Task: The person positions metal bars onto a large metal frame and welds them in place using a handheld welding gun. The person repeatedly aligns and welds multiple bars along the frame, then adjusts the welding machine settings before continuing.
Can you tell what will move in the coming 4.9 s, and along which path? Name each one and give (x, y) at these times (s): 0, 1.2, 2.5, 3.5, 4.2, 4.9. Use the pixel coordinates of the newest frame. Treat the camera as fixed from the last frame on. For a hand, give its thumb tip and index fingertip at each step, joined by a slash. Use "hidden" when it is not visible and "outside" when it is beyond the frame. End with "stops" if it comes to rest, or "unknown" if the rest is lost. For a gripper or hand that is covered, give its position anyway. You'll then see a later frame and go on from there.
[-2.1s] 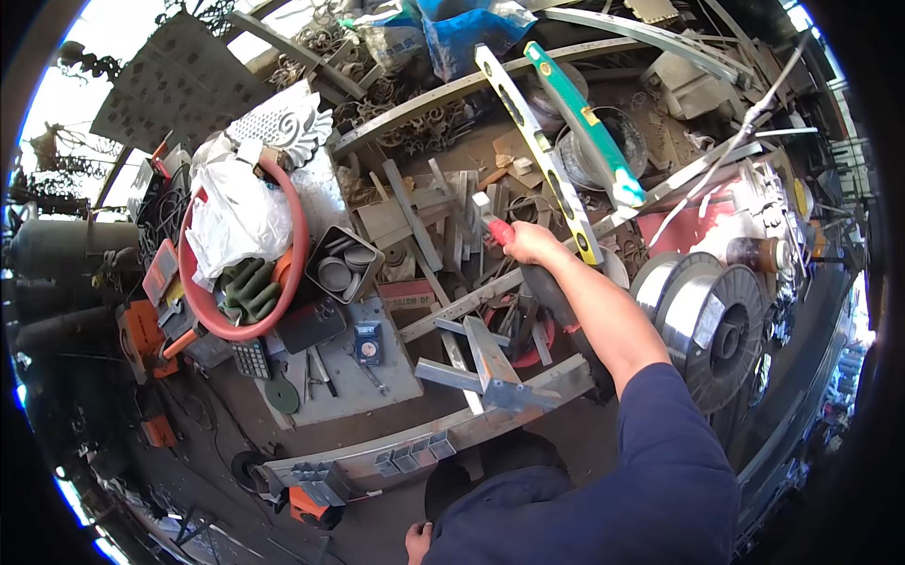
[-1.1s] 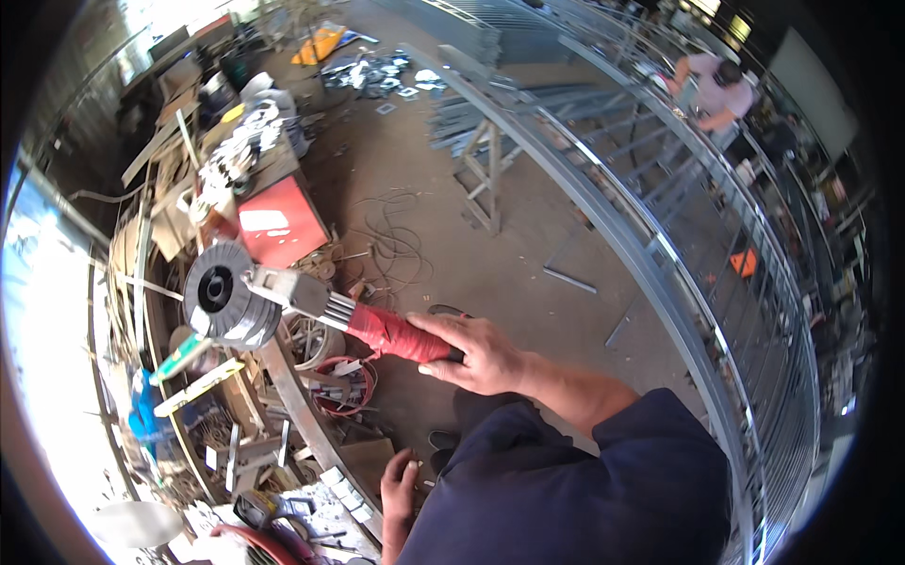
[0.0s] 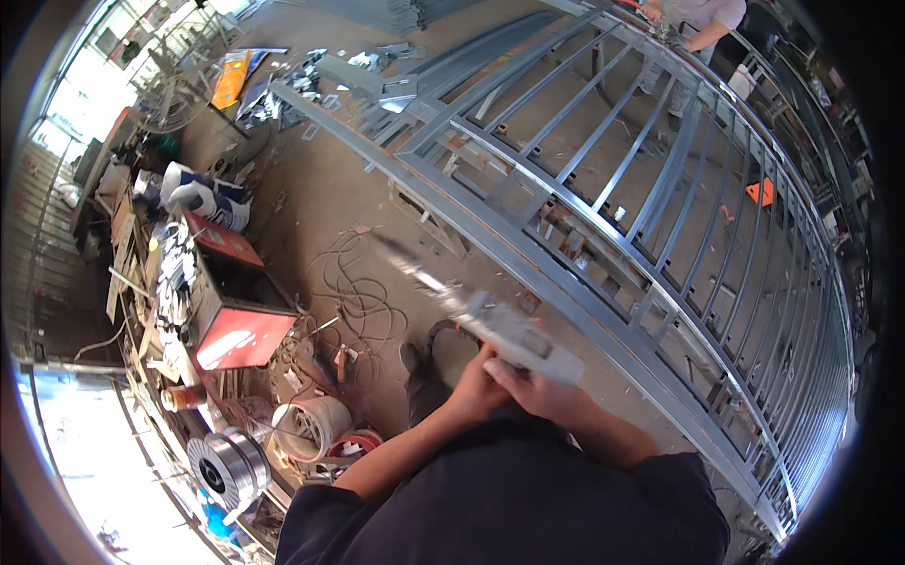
welding gun with red taped handle: (502, 336) (558, 221) (571, 229) (578, 234) (572, 208) (572, 208)
left hand: (523, 381)/(520, 348) (346, 161)/(350, 151) (422, 120)/(434, 108) (422, 119)/(430, 107) (416, 167)/(417, 176) (426, 156)/(416, 176)
right hand: (490, 368)/(498, 331) (527, 200)/(544, 216) (564, 230)/(570, 237) (564, 253)/(584, 266) (407, 172)/(421, 190) (410, 175)/(420, 200)

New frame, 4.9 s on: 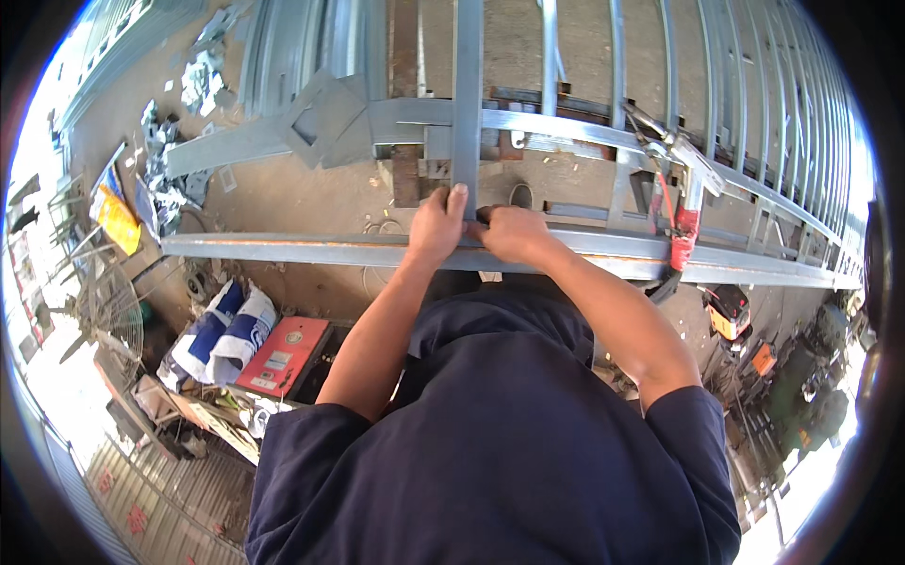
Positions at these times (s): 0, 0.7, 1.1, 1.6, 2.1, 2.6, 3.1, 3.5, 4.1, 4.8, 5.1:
left hand: (459, 184)/(456, 204) (463, 182)/(449, 204) (462, 182)/(448, 205) (463, 179)/(446, 201) (490, 207)/(443, 191) (483, 208)/(447, 200) (481, 202)/(449, 194) (480, 204)/(452, 196) (483, 197)/(452, 191) (477, 213)/(457, 197) (469, 239)/(462, 203)
right hand: (464, 228)/(491, 234) (472, 249)/(485, 228) (464, 247)/(486, 233) (460, 246)/(488, 233) (470, 261)/(488, 233) (467, 259)/(490, 237) (467, 262)/(491, 238) (466, 263)/(490, 239) (466, 260)/(491, 230) stops

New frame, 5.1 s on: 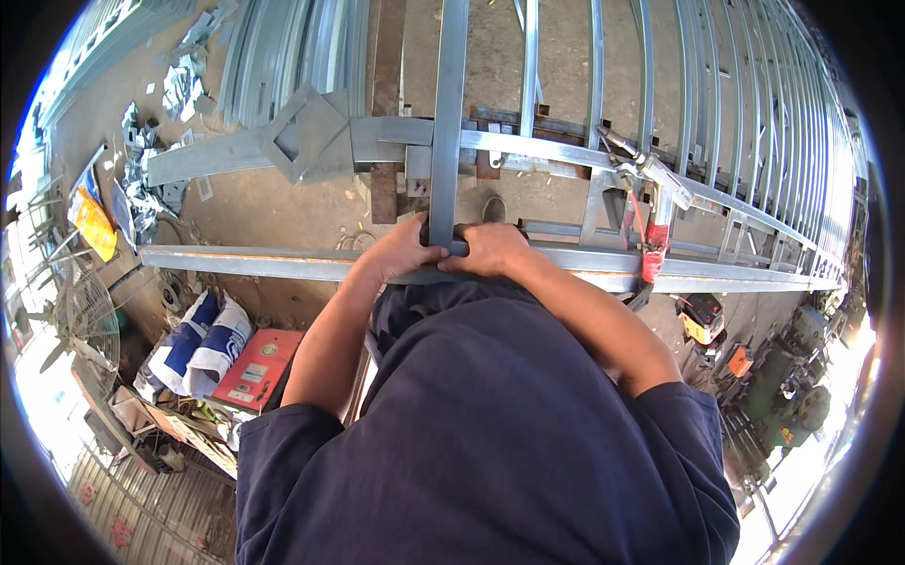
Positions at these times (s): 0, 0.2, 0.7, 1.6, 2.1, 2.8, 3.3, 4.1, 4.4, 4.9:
welding gun with red taped handle: (663, 191) (663, 191) (663, 191) (660, 191) (665, 197) (654, 338) (738, 243) (630, 177) (583, 205) (555, 199)
left hand: (445, 254)/(439, 219) (445, 255)/(438, 217) (411, 200)/(397, 199) (391, 134)/(359, 111) (425, 236)/(414, 217) (539, 364)/(540, 300) (508, 355)/(510, 330) (584, 449)/(572, 426) (617, 453)/(596, 426) (624, 449)/(603, 424)
right hand: (443, 269)/(461, 242) (442, 269)/(462, 244) (447, 265)/(466, 235) (644, 228)/(659, 225) (650, 220)/(651, 218) (613, 410)/(645, 321) (624, 471)/(684, 333) (628, 134)/(601, 163) (560, 169)/(541, 195) (532, 169)/(512, 200)

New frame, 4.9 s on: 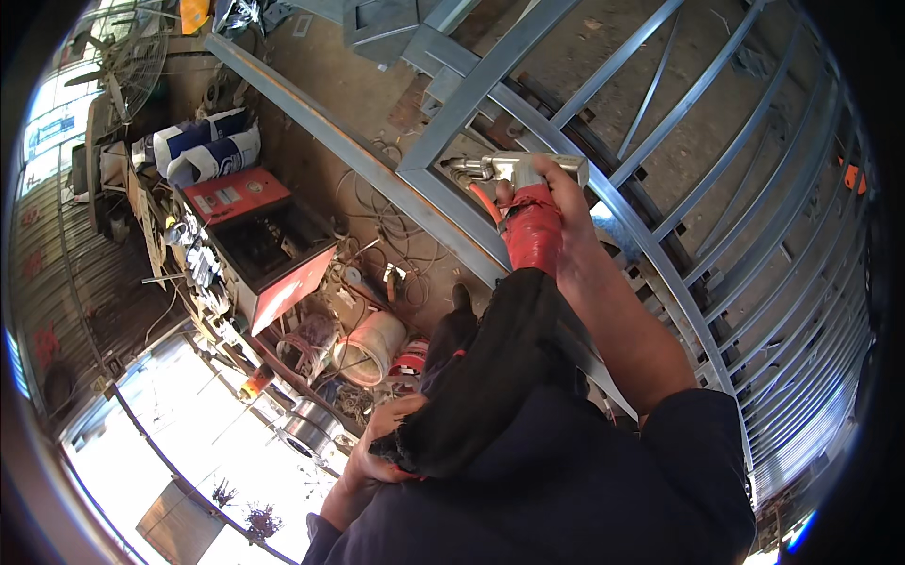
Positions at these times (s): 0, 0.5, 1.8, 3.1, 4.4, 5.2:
welding gun with red taped handle: (527, 178) (521, 177) (517, 176) (517, 178) (570, 180) (337, 302)
left hand: (427, 472)/(429, 434) (411, 483)/(433, 416) (399, 483)/(431, 423) (415, 472)/(433, 438) (403, 395)/(406, 371) (355, 332)/(357, 311)
right hand: (539, 154)/(503, 169) (538, 149)/(506, 170) (532, 149)/(498, 166) (535, 150)/(500, 165) (609, 158)/(571, 153) (323, 324)/(353, 268)

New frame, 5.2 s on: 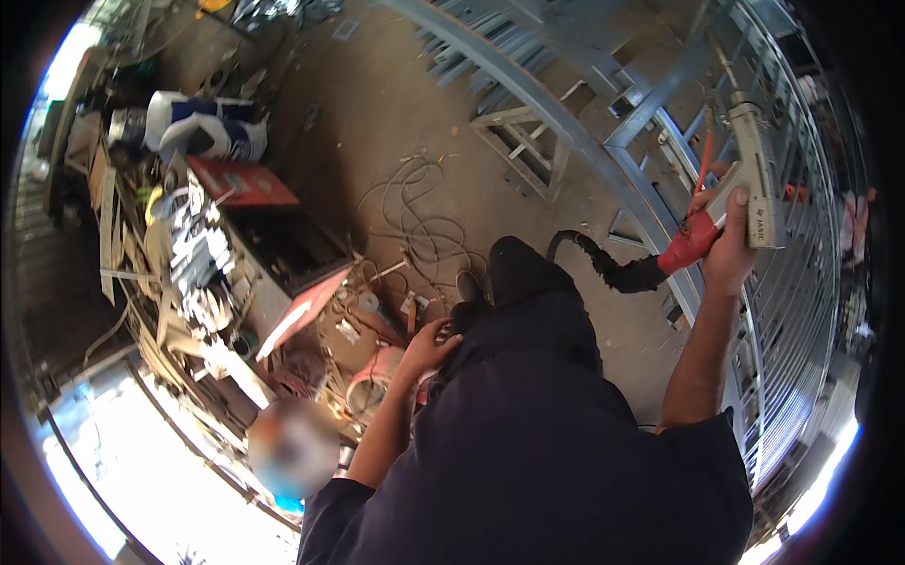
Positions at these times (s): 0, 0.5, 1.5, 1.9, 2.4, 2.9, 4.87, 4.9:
welding gun with red taped handle: (738, 177) (691, 165) (575, 188) (572, 187) (571, 186) (575, 181) (561, 181) (560, 180)
left hand: (460, 338)/(450, 317) (554, 246)/(574, 210) (459, 172)/(474, 202) (462, 169)/(470, 198) (465, 172)/(465, 198) (475, 166)/(474, 186) (448, 164)/(452, 180) (448, 163)/(452, 180)
right hand: (738, 188)/(724, 166) (680, 172)/(676, 164) (575, 156)/(574, 169) (572, 155)/(566, 164) (574, 154)/(567, 166) (576, 152)/(567, 167) (561, 149)/(553, 163) (560, 149)/(552, 163)

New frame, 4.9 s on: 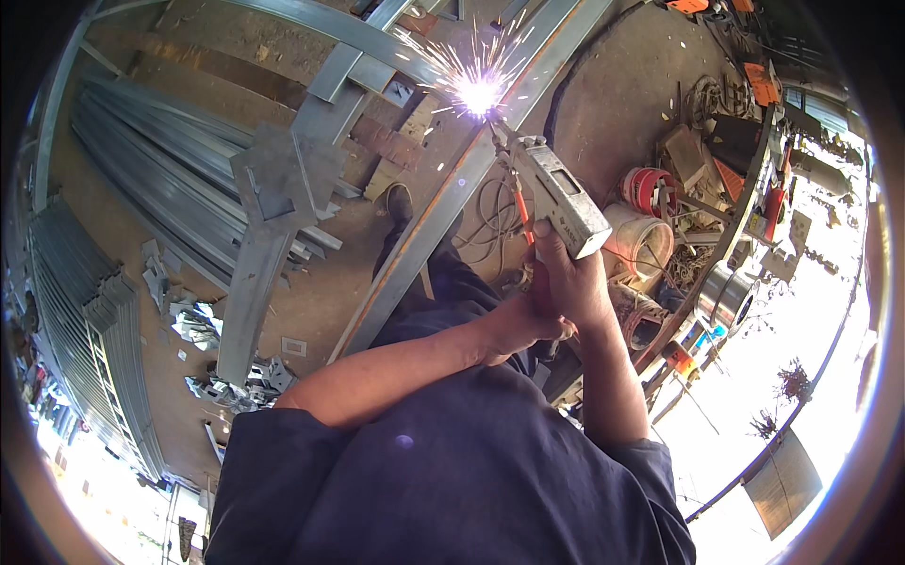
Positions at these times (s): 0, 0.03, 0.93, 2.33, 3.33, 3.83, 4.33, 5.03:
welding gun with red taped handle: (553, 198) (553, 198) (553, 207) stops
right hand: (538, 223)/(535, 211) (538, 223)/(535, 212) (539, 235)/(535, 220) (542, 242)/(539, 229) stops

